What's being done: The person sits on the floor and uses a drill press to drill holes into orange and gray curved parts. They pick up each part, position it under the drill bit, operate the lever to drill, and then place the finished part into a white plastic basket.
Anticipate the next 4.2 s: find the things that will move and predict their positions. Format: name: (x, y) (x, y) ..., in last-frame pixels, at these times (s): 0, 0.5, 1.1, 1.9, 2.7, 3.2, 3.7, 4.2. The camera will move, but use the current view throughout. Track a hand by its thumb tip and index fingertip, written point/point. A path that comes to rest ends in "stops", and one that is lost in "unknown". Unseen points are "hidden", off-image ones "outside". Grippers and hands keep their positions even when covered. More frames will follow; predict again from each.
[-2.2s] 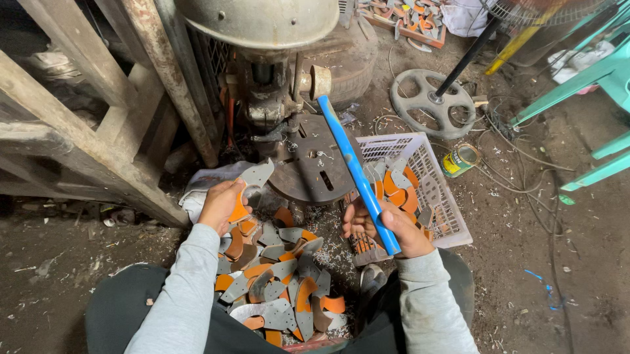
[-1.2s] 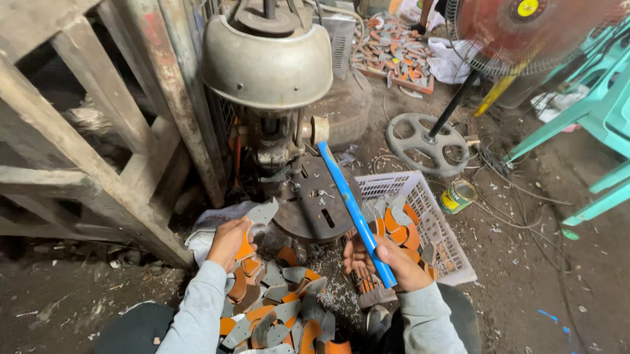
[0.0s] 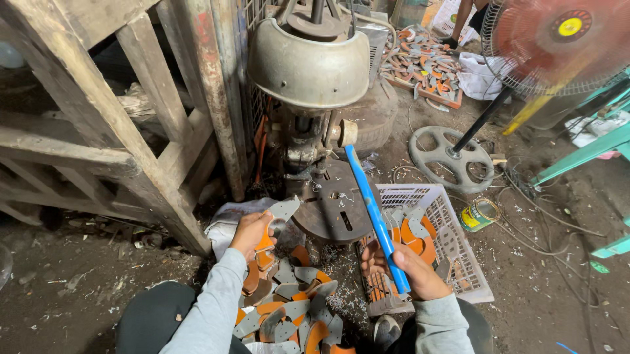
blue drill press lever: (377, 218) (375, 217) (361, 215) (371, 216) (361, 217) (366, 217) (371, 216) (359, 216)
orange and gray curved part: (275, 218) (276, 216) (275, 217) (274, 216) (288, 214) (287, 210) (285, 208) (282, 206)
left hand: (270, 213)/(274, 220) (271, 212)/(275, 218) (270, 213)/(273, 219) (268, 211)/(272, 216) (282, 208)/(285, 214) (281, 206)/(284, 211) (279, 203)/(282, 210) (277, 202)/(280, 209)
right hand: (399, 256)/(366, 249) (397, 254)/(367, 247) (368, 260)/(365, 258) (392, 260)/(374, 265) (369, 265)/(365, 264) (377, 261)/(366, 262) (391, 263)/(373, 267) (371, 265)/(368, 266)

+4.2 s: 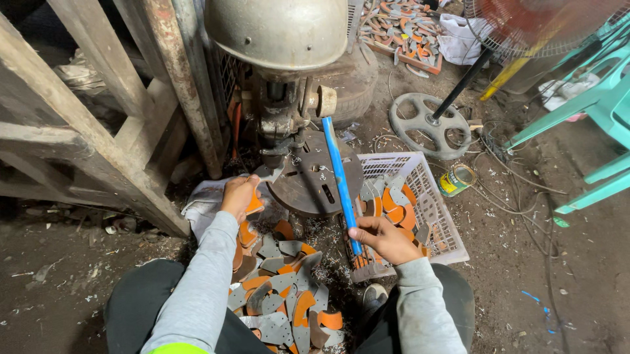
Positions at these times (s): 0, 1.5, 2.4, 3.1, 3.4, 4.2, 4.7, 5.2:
blue drill press lever: (342, 186) (358, 182) (358, 185) (358, 183) (358, 183) (375, 173) (350, 50) (350, 50)
orange and gray curved part: hidden hidden hidden (256, 226) (268, 225) (270, 183) stops
left hand: (256, 175)/(259, 183) (334, 245)/(335, 248) (291, 304)/(276, 282) (254, 246)/(261, 224) (258, 247)/(262, 229) (266, 201)/(263, 183) stops
right hand: (355, 234)/(352, 235) (394, 224)/(372, 240) (389, 228)/(370, 241) (390, 227)/(371, 242) (391, 227)/(371, 241) (423, 201)/(394, 229) (430, 178)/(421, 136) unknown

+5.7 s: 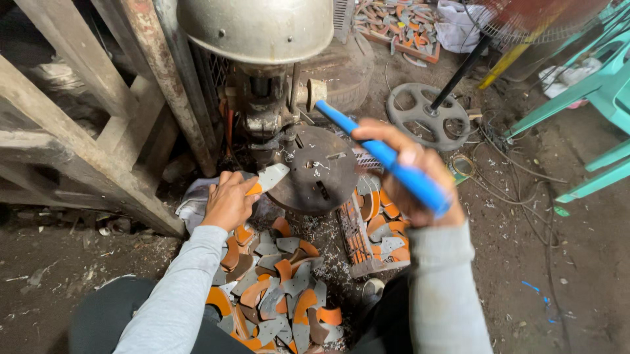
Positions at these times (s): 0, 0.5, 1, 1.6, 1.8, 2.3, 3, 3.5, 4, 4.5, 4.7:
blue drill press lever: (374, 149) (340, 187) (332, 181) (342, 186) (331, 180) (342, 187) (342, 188) (338, 186) (342, 187) (343, 187) (352, 185)
right hand: (408, 144)/(370, 131) (356, 224)/(345, 232) (343, 229)/(339, 240) (362, 233)/(350, 250) (340, 228)/(341, 232) (360, 235)/(354, 249) (359, 237)/(351, 250) (350, 234)/(354, 248) (354, 235)/(350, 248) (355, 235)/(352, 249) (383, 227)/(372, 247)

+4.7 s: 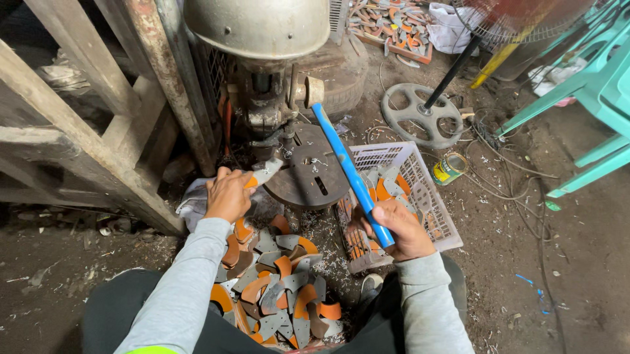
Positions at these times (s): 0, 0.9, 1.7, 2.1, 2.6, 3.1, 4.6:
blue drill press lever: (351, 175) (347, 178) (336, 178) (339, 178) (342, 179) (348, 176) (333, 178)
orange and gray curved part: (259, 176) (256, 179) (248, 183) (247, 185) (248, 184) (269, 231) (261, 180)
left hand: (251, 191)/(253, 176) (248, 197)/(248, 178) (240, 202)/(240, 182) (239, 202)/(239, 183) (238, 202)/(239, 184) (251, 234)/(255, 221) (252, 180)/(257, 182)
right hand: (383, 213)/(373, 234) (366, 222)/(360, 235) (347, 227)/(346, 233) (356, 225)/(351, 231) (358, 225)/(354, 236) (373, 217)/(365, 232) (346, 228)/(347, 239)

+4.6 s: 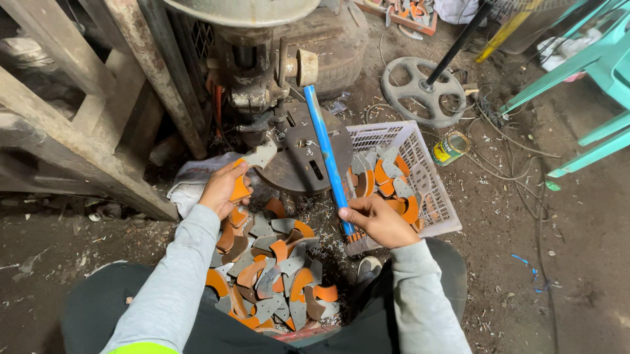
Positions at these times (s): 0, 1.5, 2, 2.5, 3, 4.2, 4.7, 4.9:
blue drill press lever: (329, 160) (338, 162) (345, 162) (340, 159) (339, 161) (344, 164) (334, 163) (327, 158)
orange and gray curved part: (250, 165) (236, 175) (269, 261) (408, 193) stops
orange and gray curved part: hidden hidden hidden hidden (287, 239) (251, 163) stops
left hand: (244, 164)/(248, 165) (229, 173)/(235, 173) (267, 247)/(265, 249) (299, 257)/(293, 247) (289, 247)/(286, 242) (250, 180)/(244, 164) stops
right hand: (343, 214)/(344, 224) (355, 215)/(351, 227) (372, 212)/(364, 226) (366, 213)/(356, 226) (363, 215)/(355, 230) (370, 217)/(358, 228) (353, 217)/(348, 231) (340, 213)/(339, 221)

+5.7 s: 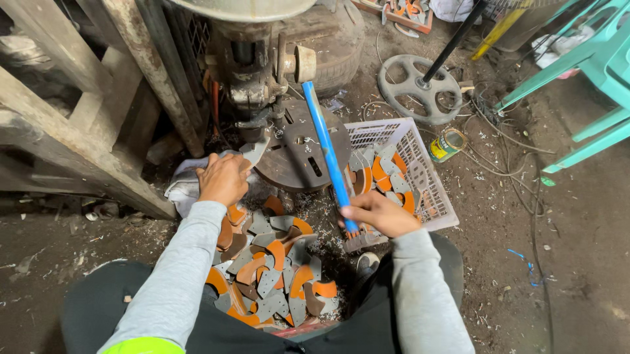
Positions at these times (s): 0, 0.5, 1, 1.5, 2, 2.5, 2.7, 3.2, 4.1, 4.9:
blue drill press lever: (330, 156) (337, 156) (343, 155) (334, 159) (338, 157) (328, 153) (333, 157) (328, 154) (342, 154) (341, 155)
orange and gray curved part: (250, 156) (249, 155) (248, 157) (248, 158) (240, 165) (241, 165) (239, 165) (240, 163) (304, 247) (248, 159)
left hand: (247, 175)/(242, 158) (246, 175)/(242, 158) (245, 178)/(241, 164) (246, 176)/(242, 163) (237, 185)/(234, 170) (237, 187)/(234, 172) (236, 186)/(233, 172) (236, 186)/(232, 170) (288, 250)/(300, 240) (240, 158)/(248, 160)
right hand: (344, 213)/(346, 221) (357, 209)/(355, 222) (374, 208)/(365, 221) (352, 215)/(347, 222) (368, 216)/(364, 225) (341, 214)/(339, 214) (349, 215)/(347, 219) (346, 212)/(344, 216) (374, 214)/(360, 216) (366, 217)/(357, 221)

